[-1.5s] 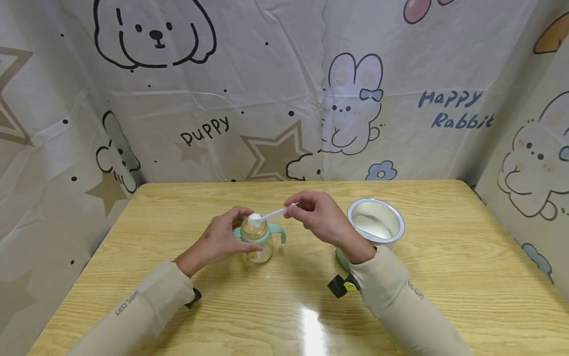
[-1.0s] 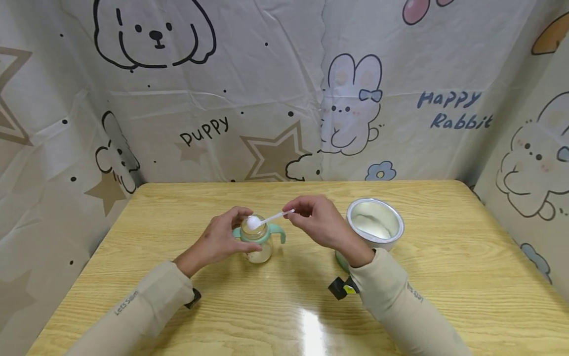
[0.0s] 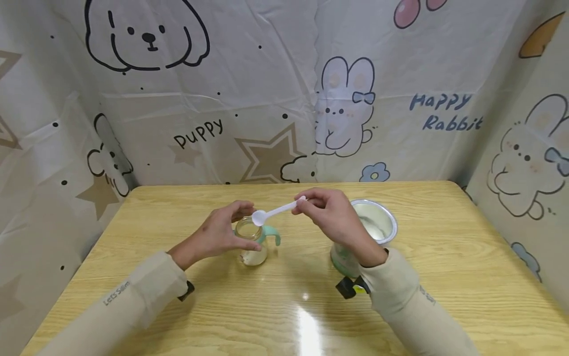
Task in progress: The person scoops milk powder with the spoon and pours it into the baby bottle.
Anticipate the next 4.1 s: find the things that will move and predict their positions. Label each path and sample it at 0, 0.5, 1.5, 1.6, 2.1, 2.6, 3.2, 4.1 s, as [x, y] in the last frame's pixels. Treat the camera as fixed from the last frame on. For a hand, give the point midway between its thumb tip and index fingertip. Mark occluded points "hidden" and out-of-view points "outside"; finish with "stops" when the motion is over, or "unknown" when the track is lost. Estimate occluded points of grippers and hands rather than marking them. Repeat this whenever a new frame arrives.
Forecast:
white plastic measuring spoon: [277, 211] [291, 203] [338, 200] [343, 200] [362, 199] [379, 199] [394, 203] [385, 219]
right hand: [295, 201] [310, 196] [358, 192] [363, 193] [381, 193] [398, 195] [411, 198] [393, 206]

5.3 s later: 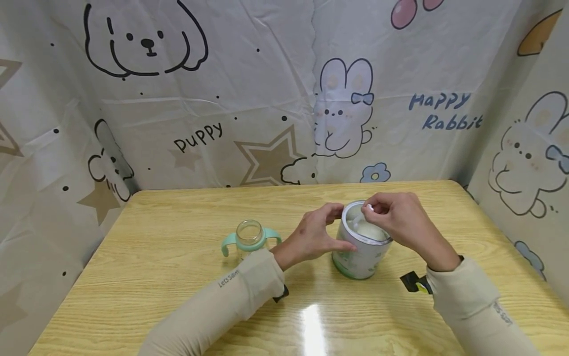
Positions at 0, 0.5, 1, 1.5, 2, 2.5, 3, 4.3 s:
white plastic measuring spoon: [361, 217] [365, 220] [376, 215] [384, 215] [381, 211] [377, 206] [369, 201] [346, 200]
left hand: [349, 226] [349, 226] [349, 227] [349, 227] [347, 226] [341, 225] [332, 223] [308, 216]
right hand: [362, 211] [366, 212] [393, 204] [403, 208] [401, 202] [397, 197] [388, 194] [366, 191]

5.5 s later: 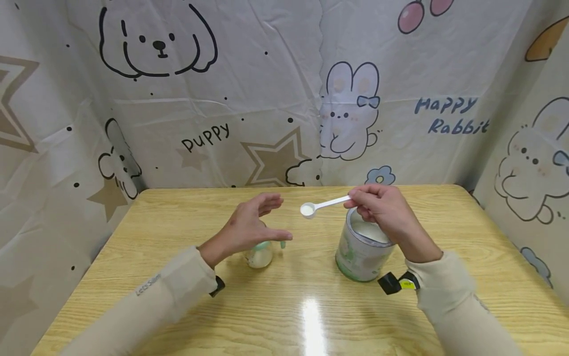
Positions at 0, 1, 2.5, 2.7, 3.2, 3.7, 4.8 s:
white plastic measuring spoon: [326, 204] [303, 205] [273, 217] [273, 218] [270, 224] [271, 226] [297, 208]
left hand: [286, 214] [264, 221] [260, 233] [259, 233] [259, 232] [259, 232] [267, 219]
right hand: [346, 195] [324, 196] [293, 210] [290, 213] [287, 222] [287, 223] [315, 201]

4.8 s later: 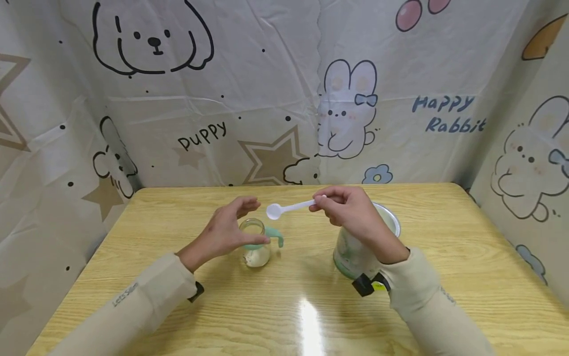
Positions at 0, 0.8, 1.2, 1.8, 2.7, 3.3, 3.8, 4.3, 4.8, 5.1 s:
white plastic measuring spoon: [294, 207] [324, 201] [337, 201] [353, 200] [374, 203] [386, 211] [388, 224] [374, 215] [374, 222] [378, 232]
left hand: [264, 218] [283, 215] [292, 215] [305, 216] [326, 219] [342, 221] [358, 226] stops
right hand: [313, 200] [342, 195] [355, 194] [372, 193] [395, 198] [403, 200] [396, 206] [388, 207] [384, 217] [379, 224]

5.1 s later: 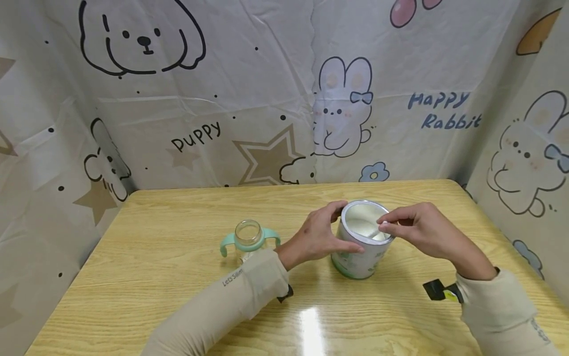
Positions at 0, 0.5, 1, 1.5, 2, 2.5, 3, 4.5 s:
white plastic measuring spoon: [375, 231] [372, 222] [379, 216] [378, 216] [377, 211] [376, 205] [371, 199] [329, 194]
left hand: [356, 225] [356, 224] [356, 225] [355, 225] [344, 222] [331, 220] [316, 217] [276, 215]
right hand: [376, 223] [382, 209] [397, 203] [396, 203] [394, 199] [396, 193] [392, 186] [350, 181]

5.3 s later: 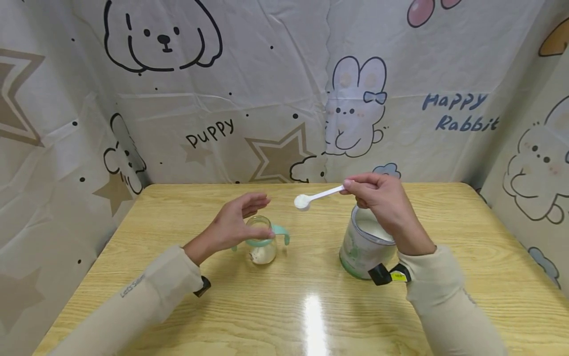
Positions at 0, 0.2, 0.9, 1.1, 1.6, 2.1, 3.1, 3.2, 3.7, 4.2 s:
white plastic measuring spoon: [320, 195] [314, 197] [296, 202] [290, 204] [277, 212] [272, 220] [282, 210] [284, 209] [301, 199] [323, 194]
left hand: [271, 214] [269, 218] [268, 227] [267, 228] [266, 228] [266, 228] [268, 222] [270, 221] [279, 214] [295, 211]
right hand: [341, 182] [335, 184] [316, 191] [310, 193] [293, 203] [289, 216] [301, 203] [304, 202] [321, 192] [344, 187]

